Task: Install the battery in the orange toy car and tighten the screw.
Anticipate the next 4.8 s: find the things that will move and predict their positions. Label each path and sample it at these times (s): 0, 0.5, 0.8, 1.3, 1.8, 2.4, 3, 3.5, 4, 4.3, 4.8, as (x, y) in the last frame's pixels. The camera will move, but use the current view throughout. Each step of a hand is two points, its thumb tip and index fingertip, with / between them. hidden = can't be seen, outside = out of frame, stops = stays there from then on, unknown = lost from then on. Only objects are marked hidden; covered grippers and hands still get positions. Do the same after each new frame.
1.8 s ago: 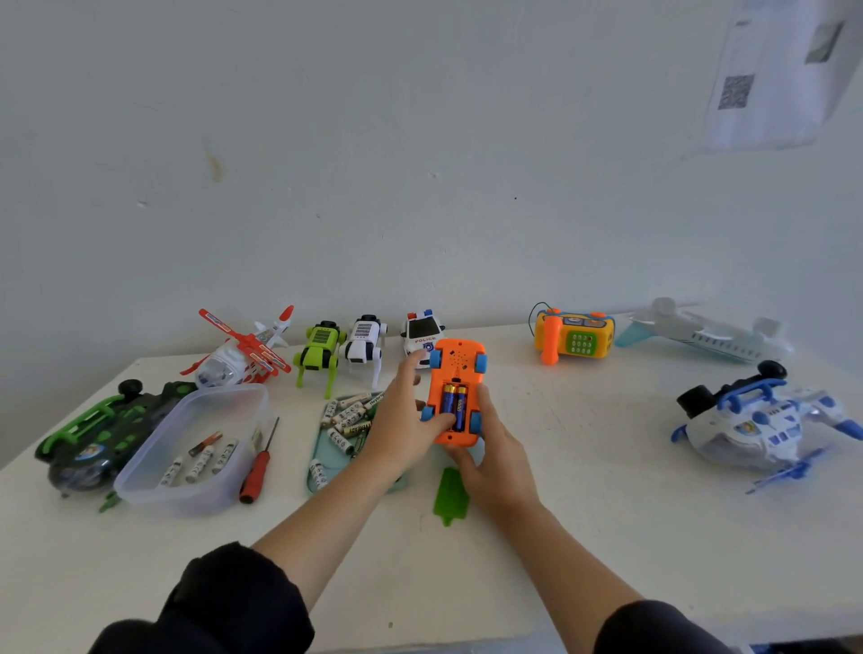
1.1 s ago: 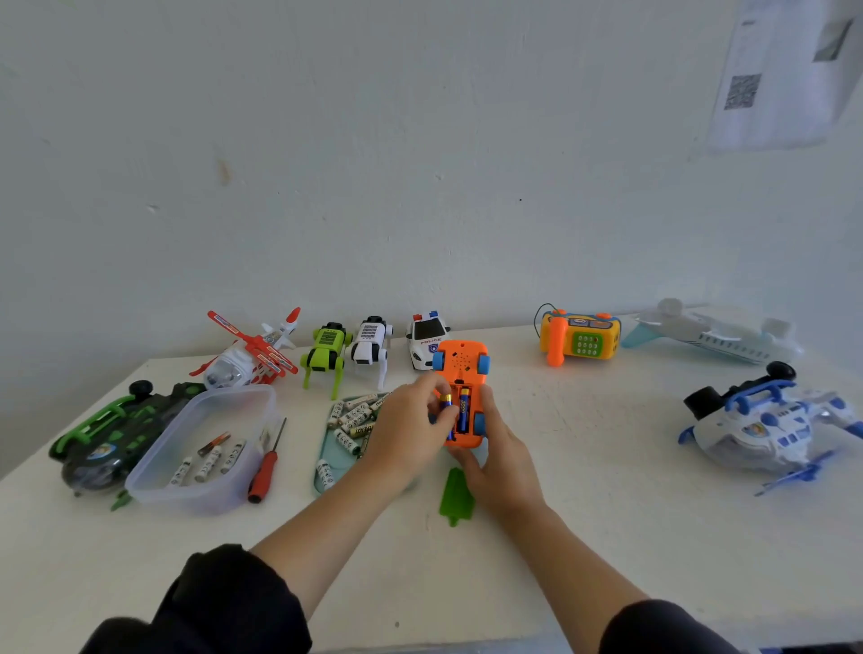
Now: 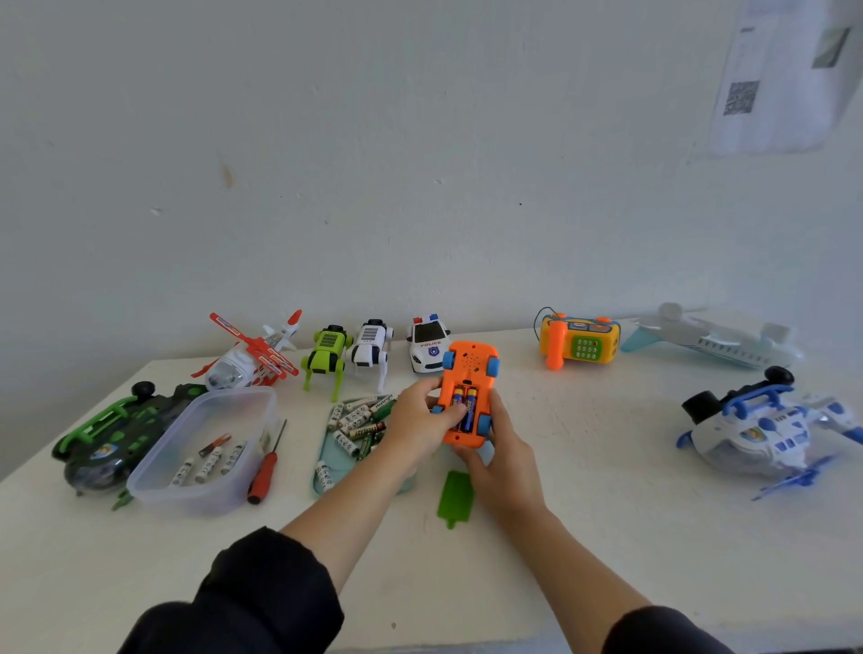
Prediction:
orange toy car with green top: (468, 392) (476, 394) (497, 387) (483, 387) stops
green battery cover: (456, 499) (456, 499) (456, 499) (434, 478) (445, 371) (460, 376) (471, 403) (473, 402) (469, 405) (472, 406) (477, 406)
blue and gold battery: (458, 406) (463, 407) (487, 395) (472, 400) (469, 401) (466, 408) hidden hidden hidden hidden hidden
left hand: (464, 401)/(457, 377) (466, 403)/(461, 379) (468, 464)/(445, 454) (429, 462)/(449, 463) (437, 366)/(439, 347) (440, 377)/(460, 356) (472, 379)/(482, 376) (476, 379)/(487, 378) (471, 380)/(484, 379) (475, 383)/(486, 380) (470, 399)/(485, 375)
right hand: (454, 443)/(490, 386) (452, 438)/(497, 378) (478, 423)/(511, 379) (465, 432)/(498, 382) (465, 432)/(498, 382) (465, 433)/(496, 381) (466, 433)/(495, 382) (466, 433)/(495, 381) (466, 436)/(498, 381) stops

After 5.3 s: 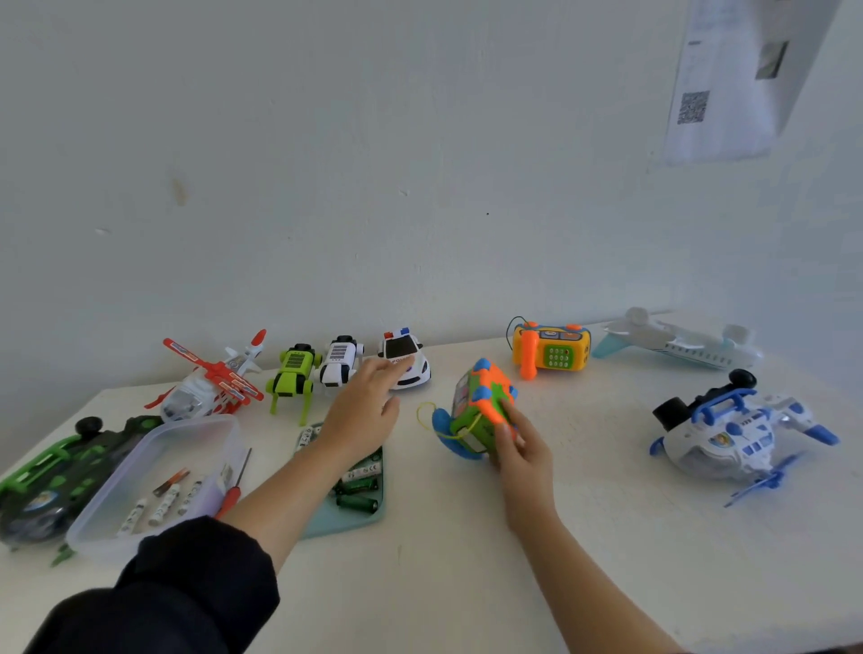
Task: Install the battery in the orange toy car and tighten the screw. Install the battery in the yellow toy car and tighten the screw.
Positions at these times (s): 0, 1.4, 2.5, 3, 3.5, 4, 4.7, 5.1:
orange toy car with green top: (479, 410) (478, 359) (471, 336) stops
yellow toy car with blue base: (552, 349) (552, 349) (559, 347) (553, 347) (478, 391) (453, 428) (457, 432) (469, 417)
yellow battery cover: hidden hidden hidden hidden hidden (445, 408) (446, 424) (458, 432)
red-handled screwdriver: (231, 499) (231, 499) (231, 499) (231, 499) (231, 499) hidden hidden (414, 406)
left hand: (394, 391)/(408, 353) (479, 326)/(449, 348) (552, 339)/(532, 322) (531, 335)/(524, 306) (443, 386)/(435, 329) (253, 495)/(255, 482) (295, 406)/(284, 410) (457, 413)/(434, 417)
right hand: (498, 423)/(495, 400) (586, 399)/(612, 388) (601, 387)/(610, 396) (557, 345)/(560, 365) (478, 402)/(500, 388) (435, 459)/(483, 417) (472, 465)/(489, 411) (501, 421)/(522, 366)

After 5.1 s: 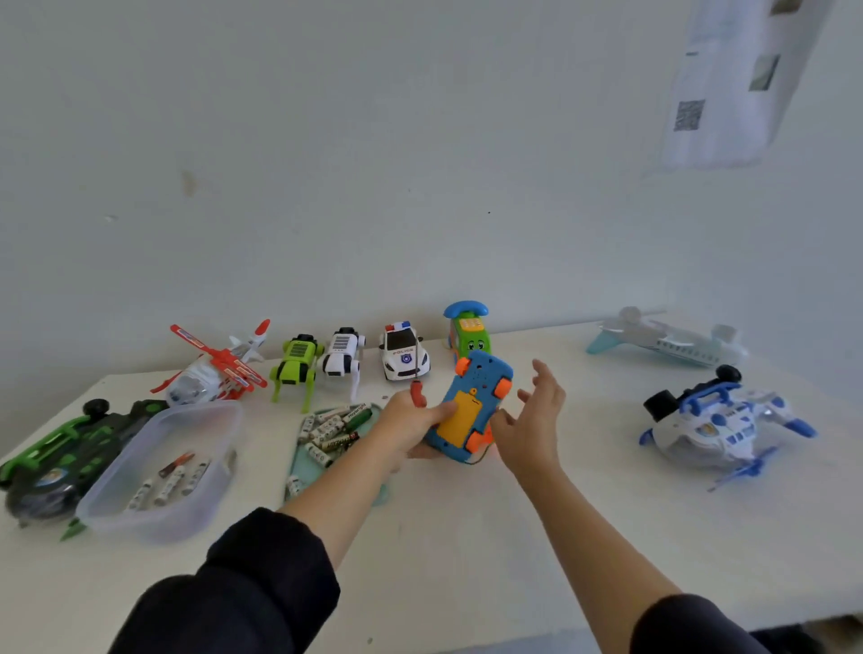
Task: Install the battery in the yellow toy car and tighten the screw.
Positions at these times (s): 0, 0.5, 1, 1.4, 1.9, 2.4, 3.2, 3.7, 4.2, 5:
yellow battery cover: (458, 419) (471, 428) (475, 423) (477, 422) (475, 421) (476, 422) (475, 423) (472, 419) (475, 416) (418, 453)
red-handled screwdriver: (417, 394) (430, 399) (401, 359) (398, 339) (427, 350) (447, 332) (455, 298) (442, 302) (451, 389) (412, 327)
left hand: (458, 402)/(436, 405) (443, 427)/(461, 405) (403, 364)/(417, 359) (402, 318)/(403, 323) (449, 348)/(440, 341) (469, 327)/(455, 324) (471, 292)/(458, 292) (459, 295)/(449, 304) (471, 399)/(468, 389) (423, 332)/(426, 306)
right hand: (500, 410)/(521, 358) (452, 448)/(490, 380) (449, 453)/(503, 398) (448, 454)/(502, 389) (446, 467)/(503, 397) (449, 467)/(503, 397) (448, 469)/(501, 396) (451, 468)/(490, 401) (452, 469)/(490, 399) (463, 447)/(494, 393)

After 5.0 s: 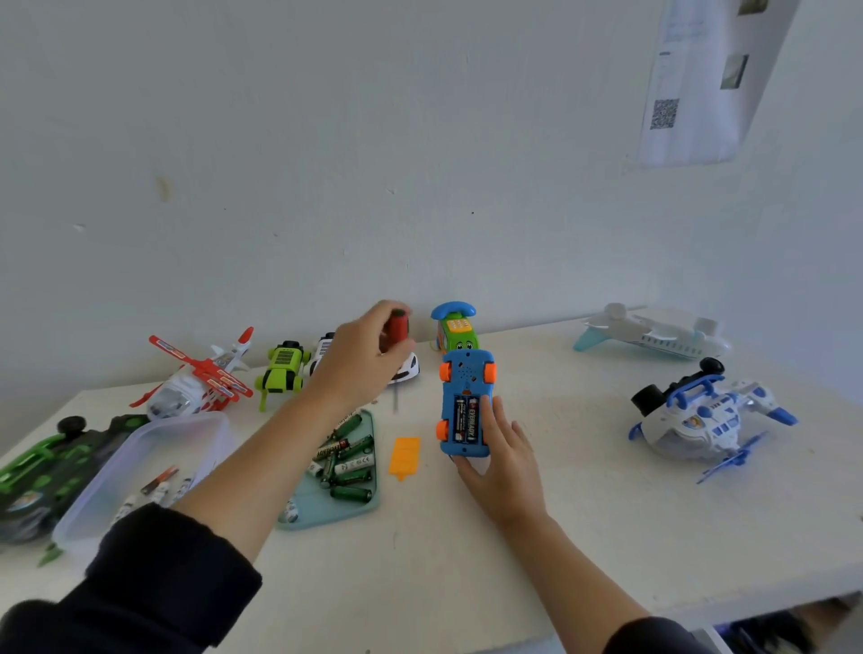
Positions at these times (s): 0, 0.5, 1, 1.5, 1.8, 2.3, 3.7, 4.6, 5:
yellow toy car with blue base: (467, 402) (470, 398) (449, 415) (469, 400) (474, 397) (470, 399) (461, 402) (460, 407) (465, 401)
red-handled screwdriver: (398, 330) (416, 345) (455, 308) (453, 370) (413, 359) (411, 391) (441, 429) (388, 430) (158, 439)
clear plastic container: (142, 483) (142, 483) (142, 483) (142, 483) (142, 483) (142, 483) (142, 483) (142, 483) (174, 487)
black battery: (460, 418) (462, 415) (444, 432) (462, 416) (465, 411) (461, 415) (456, 416) (426, 448) hidden
black battery: (473, 419) (474, 416) (456, 429) (474, 417) (479, 413) (473, 417) stops
left hand: (410, 336)/(411, 309) (437, 349)/(423, 333) (461, 312)/(451, 295) (454, 377)/(459, 373) (429, 357)/(424, 364) (435, 383)/(420, 385) (460, 428)/(445, 440) (409, 445)/(406, 455) (171, 441)/(157, 458)
right hand: (453, 449)/(482, 393) (452, 451)/(485, 395) (449, 470)/(465, 406) (454, 441)/(487, 389) (460, 444)/(492, 391) (459, 453)/(479, 397) (449, 466)/(467, 411) (451, 472)/(463, 418) (455, 454)/(477, 395)

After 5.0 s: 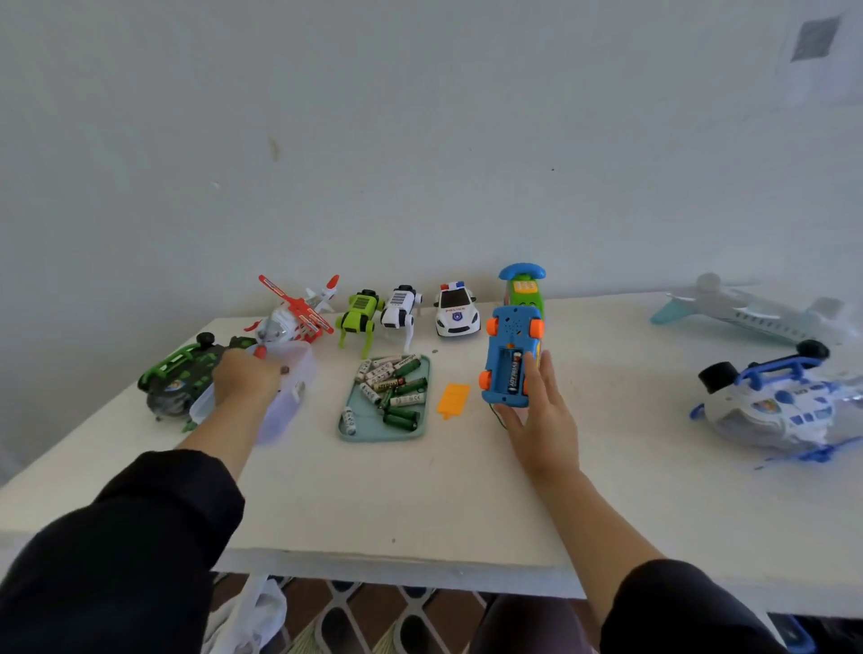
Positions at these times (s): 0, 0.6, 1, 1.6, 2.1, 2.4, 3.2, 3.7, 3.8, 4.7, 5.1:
yellow toy car with blue base: (512, 355) (511, 360) (507, 359) (500, 358) (513, 357) (504, 359) (499, 357) (504, 360) (499, 362) (496, 365) (494, 367)
red-handled screwdriver: (259, 353) (338, 369) (415, 298) (435, 355) (442, 374) (458, 413) (495, 384) (394, 339) (345, 342) (333, 390) hidden
clear plastic container: (270, 394) (305, 394) (299, 400) (299, 400) (299, 400) (299, 400) (299, 400) (299, 400) (299, 400) (270, 390) (272, 390)
left hand: (268, 356)/(258, 369) (335, 386)/(328, 388) (423, 299)/(418, 287) (444, 355)/(434, 343) (451, 370)/(448, 366) (453, 412)/(452, 414) (511, 390)/(486, 392) (419, 337)/(407, 358) (362, 337)/(358, 359) (321, 404)/(322, 392) (348, 392)/(365, 388)
right hand: (497, 402)/(524, 350) (496, 404)/(519, 359) (494, 405)/(525, 351) (491, 409)/(524, 351) (498, 404)/(532, 348) (496, 405)/(524, 355) (499, 410)/(521, 356) (489, 404)/(516, 359) (488, 403)/(515, 361) (483, 413)/(505, 362) (482, 413)/(509, 353)

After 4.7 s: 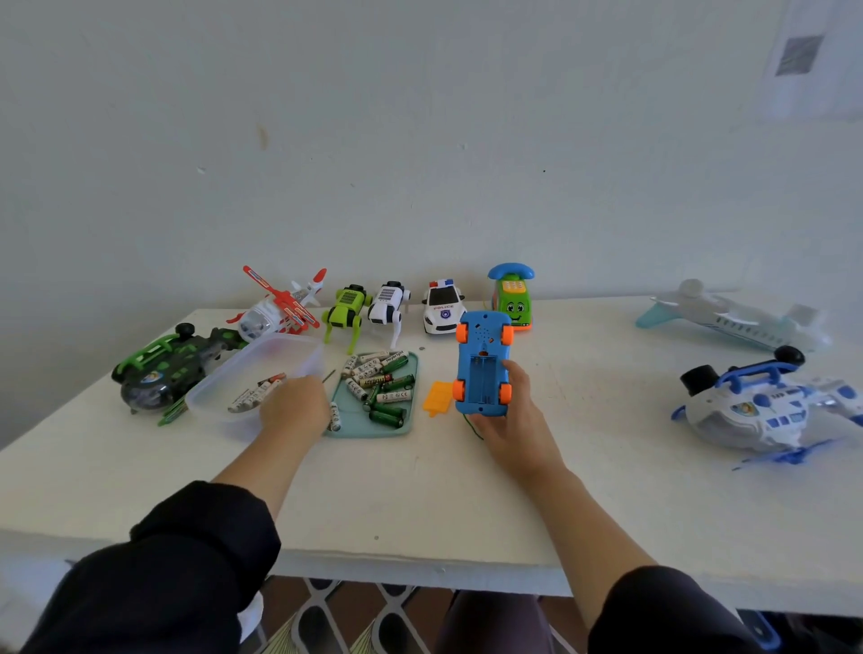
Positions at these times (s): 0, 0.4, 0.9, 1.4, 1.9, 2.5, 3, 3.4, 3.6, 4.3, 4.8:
red-handled screwdriver: (318, 384) hidden hidden hidden (312, 415) stops
white battery: hidden hidden hidden hidden (473, 359) (485, 377) (485, 377) (486, 377) (487, 376) (491, 371) (496, 369)
white battery: hidden hidden hidden hidden (336, 422) (336, 422) hidden hidden hidden (481, 367) (484, 363)
left hand: (305, 398)/(306, 386) (333, 387)/(351, 383) (336, 409)/(340, 421) (353, 388)/(342, 377) (472, 359)/(465, 345) (483, 371)/(479, 366) (450, 350)/(458, 338) (329, 411)/(332, 410) (363, 366)/(370, 373) (482, 388)/(487, 382) (487, 374)/(493, 357)
right hand: (470, 410)/(493, 360) (468, 411)/(497, 351) (470, 410)/(498, 349) (473, 405)/(495, 348) (477, 404)/(496, 349) (480, 408)/(506, 352) stops

